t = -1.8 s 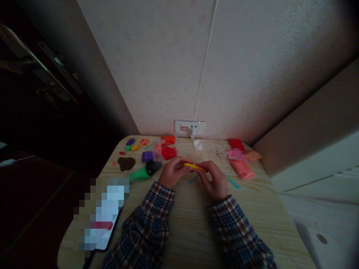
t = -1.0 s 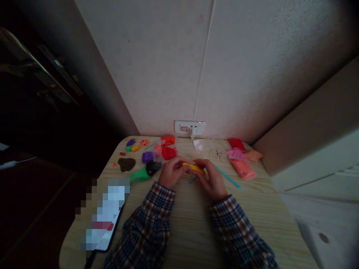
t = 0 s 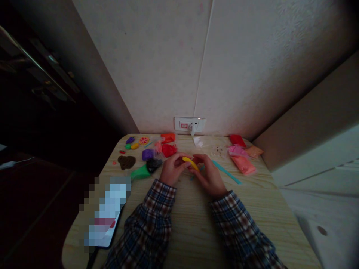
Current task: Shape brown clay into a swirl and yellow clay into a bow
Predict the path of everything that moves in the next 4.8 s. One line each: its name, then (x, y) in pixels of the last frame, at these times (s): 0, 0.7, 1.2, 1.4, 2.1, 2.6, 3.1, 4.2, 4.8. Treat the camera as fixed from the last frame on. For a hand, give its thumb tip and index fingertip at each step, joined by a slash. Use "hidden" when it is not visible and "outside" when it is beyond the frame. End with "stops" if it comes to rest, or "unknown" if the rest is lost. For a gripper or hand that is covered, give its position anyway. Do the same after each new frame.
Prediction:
yellow clay strip: (191, 162) (192, 162) (192, 164) (192, 164) (191, 165) (192, 165) (200, 206) (200, 219) (199, 220)
left hand: (192, 163)/(190, 159) (193, 163)/(189, 162) (196, 165)/(191, 163) (197, 166)/(192, 161) (194, 168)/(192, 164) (195, 167)/(192, 165) (196, 209)/(196, 203) outside/(198, 223) outside/(197, 224)
right hand: (190, 169)/(192, 158) (195, 166)/(194, 163) (195, 168)/(194, 165) (198, 167)/(198, 167) (196, 168)/(196, 163) (197, 167)/(197, 165) (208, 210)/(206, 207) (204, 248)/(204, 220) (204, 248)/(207, 220)

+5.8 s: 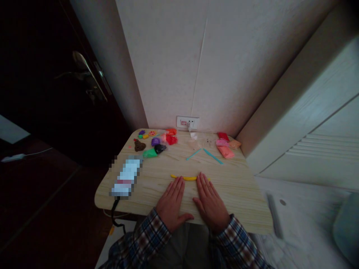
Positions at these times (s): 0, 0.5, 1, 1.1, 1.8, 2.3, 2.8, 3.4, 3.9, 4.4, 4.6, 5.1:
yellow clay strip: (190, 179) (192, 179) (193, 187) (193, 185) (193, 182) (187, 184) (188, 186) (187, 182) (186, 171) (193, 178) (191, 177) (188, 174)
left hand: (195, 220)/(185, 183) (199, 200)/(192, 172) (193, 217)/(192, 189) (195, 211)/(192, 185) (197, 201)/(190, 175) (188, 201)/(182, 175) (187, 208)/(180, 181) (189, 205)/(180, 180) (188, 188)/(180, 167) (174, 187)/(172, 167) (183, 187)/(180, 166) (180, 177)/(173, 158)
right hand: (194, 196)/(197, 177) (195, 184)/(196, 168) (198, 205)/(200, 185) (197, 201)/(199, 182) (195, 188)/(197, 171) (187, 193)/(191, 174) (187, 194)/(191, 174) (186, 198)/(191, 178) (186, 178)/(190, 165) (219, 192)/(221, 174) (203, 189)/(205, 172) (206, 183)/(206, 167)

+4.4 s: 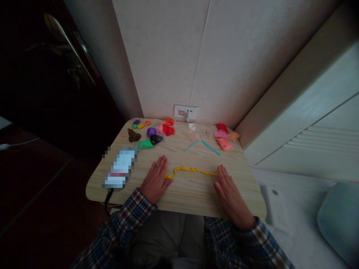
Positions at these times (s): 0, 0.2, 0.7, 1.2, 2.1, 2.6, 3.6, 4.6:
yellow clay strip: (191, 170) (188, 168) (186, 165) (185, 164) (184, 161) (184, 161) (185, 160) (183, 162)
teal plastic clay knife: (211, 148) (211, 148) (211, 148) (211, 148) (211, 148) (211, 149) (195, 162) (191, 166)
left hand: (171, 178)/(169, 159) (180, 178)/(177, 157) (178, 168)/(170, 149) (181, 175)/(186, 164) (182, 159)/(189, 154) (186, 165)/(185, 159) stops
right hand: (217, 184)/(219, 166) (200, 180)/(203, 163) (204, 175)/(204, 159) (192, 180)/(188, 161) (213, 149)/(214, 146) (216, 150)/(216, 152) (197, 163)/(195, 167) (196, 170)/(194, 173)

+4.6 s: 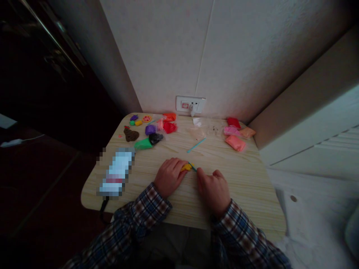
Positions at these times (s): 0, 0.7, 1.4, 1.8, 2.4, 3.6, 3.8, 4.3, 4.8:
teal plastic clay knife: (196, 170) (196, 169) (200, 165) (204, 165) (215, 161) (196, 168) (196, 167) (196, 167) (206, 162)
small yellow clay piece: hidden (191, 163) (194, 160) (196, 159) (206, 158) stops
right hand: (201, 176)/(198, 179) (200, 175)/(198, 177) (202, 168)/(200, 173) (205, 166)/(203, 173) (217, 163)/(214, 168) (200, 171)/(198, 178) (200, 171)/(198, 177) (199, 172)/(198, 179) (207, 167)/(205, 173)

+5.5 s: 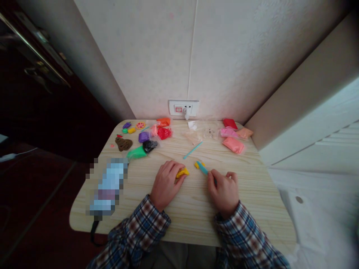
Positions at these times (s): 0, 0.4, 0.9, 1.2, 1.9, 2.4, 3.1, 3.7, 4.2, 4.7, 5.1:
teal plastic clay knife: (206, 172) (208, 171) (195, 175) (193, 177) (191, 175) (189, 173) (196, 170) (194, 171) (207, 165) stops
small oblong yellow clay piece: hidden hidden hidden hidden hidden (184, 169) (184, 166) (184, 164) (189, 162) (191, 158) (190, 157)
left hand: (185, 174)/(185, 169) (183, 174)/(184, 171) (182, 173)/(181, 172) (183, 173)/(180, 174) (183, 173)/(181, 172) (183, 173)/(180, 175) (183, 174)/(181, 168) (187, 167)/(188, 164) (188, 163)/(193, 160) (181, 159)/(187, 154) (190, 162)/(193, 155)
right hand: (209, 171)/(207, 181) (211, 173)/(208, 181) (198, 178)/(198, 186) (195, 179)/(196, 188) (197, 180)/(195, 184) (197, 181)/(194, 182) (199, 173)/(197, 180) (199, 174)/(197, 181) (210, 168)/(207, 177) (212, 167)/(209, 176) (213, 167)/(209, 176)

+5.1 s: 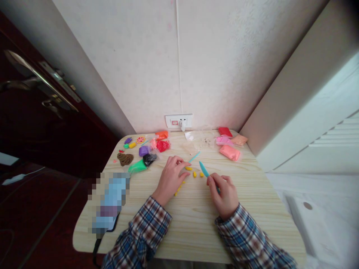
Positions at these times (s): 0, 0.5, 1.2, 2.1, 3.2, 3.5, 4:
teal plastic clay knife: (207, 175) (207, 174) (198, 183) (191, 186) stops
left hand: (189, 173)/(191, 165) (191, 173)/(192, 172) (182, 186)/(181, 186) (185, 188)/(183, 187) (181, 187)/(181, 190) (181, 187)/(181, 190) (178, 188)/(178, 182)
right hand: (210, 177)/(207, 186) (209, 177)/(207, 185) (202, 186)/(201, 192) (194, 189)/(195, 197) (196, 192)/(195, 197) (195, 193)/(194, 196) (192, 191)/(193, 198)

